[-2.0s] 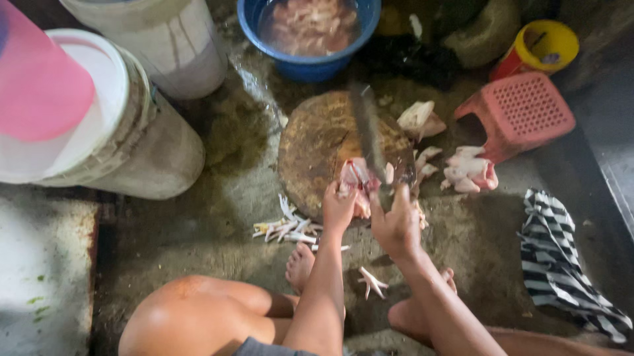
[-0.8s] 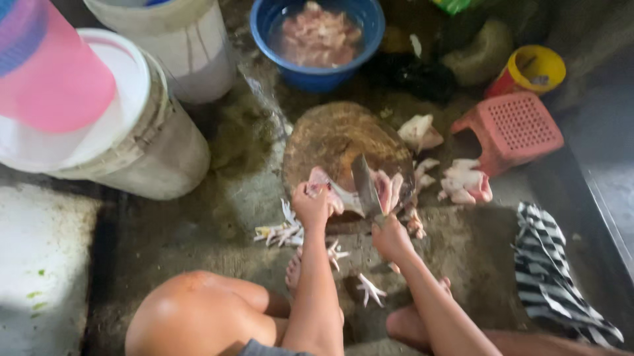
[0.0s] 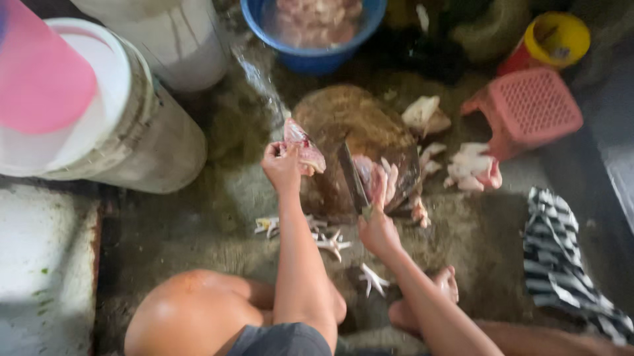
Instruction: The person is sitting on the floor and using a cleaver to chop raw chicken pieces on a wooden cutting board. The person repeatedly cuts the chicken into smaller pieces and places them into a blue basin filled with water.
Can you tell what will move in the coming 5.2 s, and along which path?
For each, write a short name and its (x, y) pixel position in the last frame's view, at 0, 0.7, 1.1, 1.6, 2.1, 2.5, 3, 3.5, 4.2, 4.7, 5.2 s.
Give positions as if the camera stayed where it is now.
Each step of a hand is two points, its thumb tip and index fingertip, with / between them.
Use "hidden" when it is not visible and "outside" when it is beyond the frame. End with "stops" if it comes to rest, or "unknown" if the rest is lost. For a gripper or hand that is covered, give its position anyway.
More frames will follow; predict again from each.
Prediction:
steel cleaver: (354, 181) (431, 195) (416, 208) (410, 211) (401, 210) (389, 175) (402, 153) (395, 171) (384, 176) (401, 144) (378, 179)
left hand: (298, 151)/(292, 154) (356, 168)/(360, 172) (372, 161)/(359, 163) (359, 166)/(355, 170) (359, 177)/(352, 175) (357, 178)/(355, 177) (366, 179)/(356, 177) (364, 174)/(357, 171) (372, 179)/(362, 177) (357, 176)/(349, 174) (364, 175)/(354, 179)
right hand: (361, 223)/(384, 196) (424, 245)/(431, 244) (423, 257)/(438, 253) (418, 259)/(433, 254) (407, 256)/(423, 252) (399, 214)/(409, 210) (405, 192)/(411, 186) (401, 206)/(419, 196) (392, 214)/(405, 210) (400, 179)/(409, 177) (388, 212)/(400, 204)

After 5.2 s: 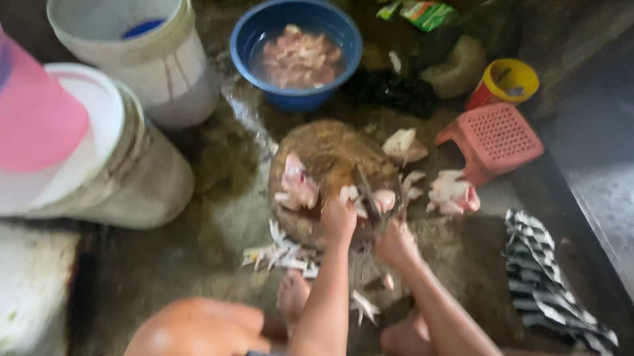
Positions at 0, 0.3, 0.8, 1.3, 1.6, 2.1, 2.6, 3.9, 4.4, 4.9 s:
steel cleaver: (368, 196) (382, 214) (356, 188) (378, 135) (361, 200) (359, 203) (381, 206) (351, 202) (370, 150) (358, 171)
raw chicken half with pale skin: (369, 201) (369, 196) (370, 202) (362, 199) (371, 203) (371, 204) (364, 201) (367, 202) (356, 205) (365, 202)
left hand: (355, 192)/(345, 197) (355, 196)/(348, 194) (354, 203)/(348, 195) (346, 195)/(337, 197) (343, 196)/(340, 198) (344, 199)/(338, 196) (345, 201)/(338, 194) (343, 203)/(337, 197) (341, 208)/(337, 209) (339, 209)/(335, 205)
right hand: (378, 227)/(390, 220) (394, 256)/(409, 243) (367, 219)/(377, 215) (380, 196)/(393, 193) (370, 229)/(382, 225) (370, 228)/(387, 222) (388, 253)/(404, 234) (363, 229)/(378, 222) (371, 219)/(383, 212) (368, 230)/(385, 212)

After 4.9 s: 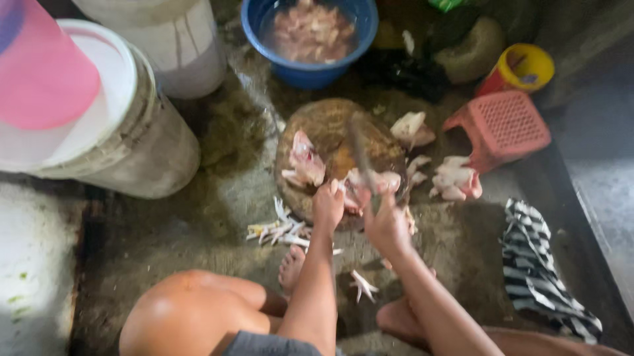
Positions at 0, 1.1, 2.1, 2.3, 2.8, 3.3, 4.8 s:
steel cleaver: (362, 156) (354, 189) (355, 165) (348, 196) (353, 199) (411, 189) (364, 191)
raw chicken half with pale skin: (367, 188) (372, 186) (366, 192) (370, 189) (380, 194) (371, 186) (310, 28)
left hand: (340, 194)/(336, 190) (335, 218)/(331, 221) (338, 213)/(330, 218) (331, 214)/(325, 215) (311, 209)/(309, 216) (369, 195)/(344, 189) (293, 138)/(277, 148)
right hand: (369, 216)/(386, 199) (361, 230)/(371, 224) (358, 220)/(373, 213) (358, 230)/(374, 221) (361, 236)/(376, 220) (412, 229)/(428, 217) (373, 230)/(376, 232)

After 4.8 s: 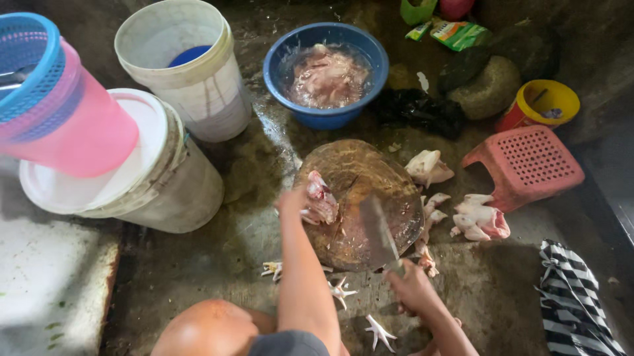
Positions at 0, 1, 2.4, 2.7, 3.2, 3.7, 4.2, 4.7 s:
steel cleaver: (379, 233) (420, 239) (408, 207) (424, 214) (403, 235) (393, 200) (400, 184) (435, 162)
raw chicken half with wing: (318, 201) (393, 227) (384, 235) (391, 229) (392, 233) (387, 236) (384, 230) (387, 230)
left hand: (311, 179)/(295, 188) (383, 221)/(373, 219) (365, 220)/(363, 234) (377, 217)/(368, 229) (380, 221)/(367, 207) (379, 227)/(375, 215) (367, 221)/(361, 217) (369, 223)/(366, 227)
right hand: (390, 275)/(393, 276) (423, 282)/(442, 261) (413, 243)/(423, 236) (406, 245)/(426, 232) (418, 275)/(436, 251) (397, 241)/(401, 232) (401, 246)/(415, 242) (419, 236)/(430, 228)

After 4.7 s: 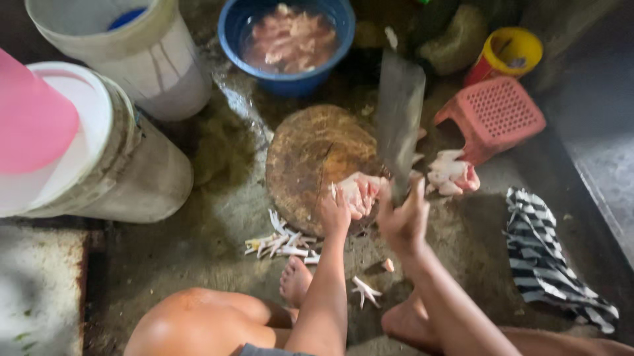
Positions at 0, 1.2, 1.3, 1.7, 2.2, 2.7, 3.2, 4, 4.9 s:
steel cleaver: (399, 119) (343, 168) (353, 159) (357, 177) (385, 120) (374, 147) (376, 146) (366, 221) (356, 207)
raw chicken half with wing: (359, 194) (347, 203) (345, 201) (350, 193) (353, 196) (351, 191) (352, 192) (358, 194) (360, 190)
left hand: (341, 188)/(340, 193) (343, 200)/(337, 196) (333, 206)/(329, 211) (336, 200)/(330, 200) (337, 206)/(329, 204) (339, 204)/(324, 200) (336, 200)/(325, 200) (316, 192)/(317, 197) (338, 198)/(338, 194)
right hand: (388, 195)/(399, 186) (353, 200)/(358, 180) (363, 203)/(364, 187) (360, 213)/(376, 200) (376, 200)/(391, 190) (376, 209)/(388, 202) (374, 216)/(391, 201) (376, 260)/(391, 252) (375, 248)/(387, 235)

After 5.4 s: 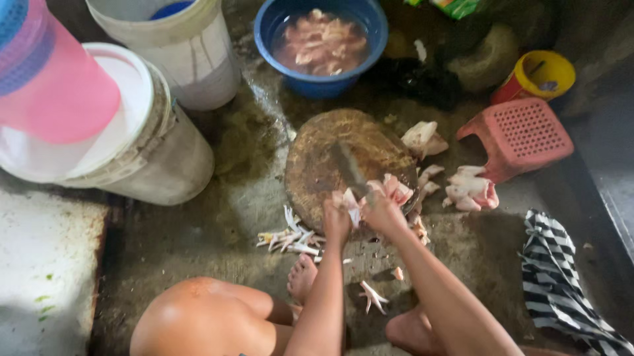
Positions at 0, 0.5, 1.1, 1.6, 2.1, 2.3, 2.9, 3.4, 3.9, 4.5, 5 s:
steel cleaver: (350, 171) (373, 131) (373, 128) (367, 179) (372, 248) (378, 256) (362, 226) (326, 176) (349, 149) (354, 164) (360, 229)
raw chicken half with wing: (365, 200) (355, 197) (356, 200) (357, 204) (370, 213) (366, 207) (372, 201) (367, 195) (352, 207) (353, 205) (363, 210)
left hand: (344, 206)/(339, 205) (335, 200)/(334, 204) (334, 202)/(333, 207) (336, 196)/(330, 200) (329, 207)/(326, 207) (324, 201)/(324, 208) (331, 196)/(331, 199) (334, 198)/(337, 201) (320, 205)/(316, 208) (318, 205)/(310, 205) (313, 189)/(319, 186)
right hand: (370, 208)/(371, 200) (369, 201)/(385, 193) (371, 198)/(385, 183) (371, 213)/(390, 195) (382, 288)/(397, 275) (390, 305)/(408, 296) (382, 269)/(395, 253) (350, 220)/(358, 205) (355, 213)/(373, 195) (359, 215)/(379, 198) (370, 258)/(383, 243)

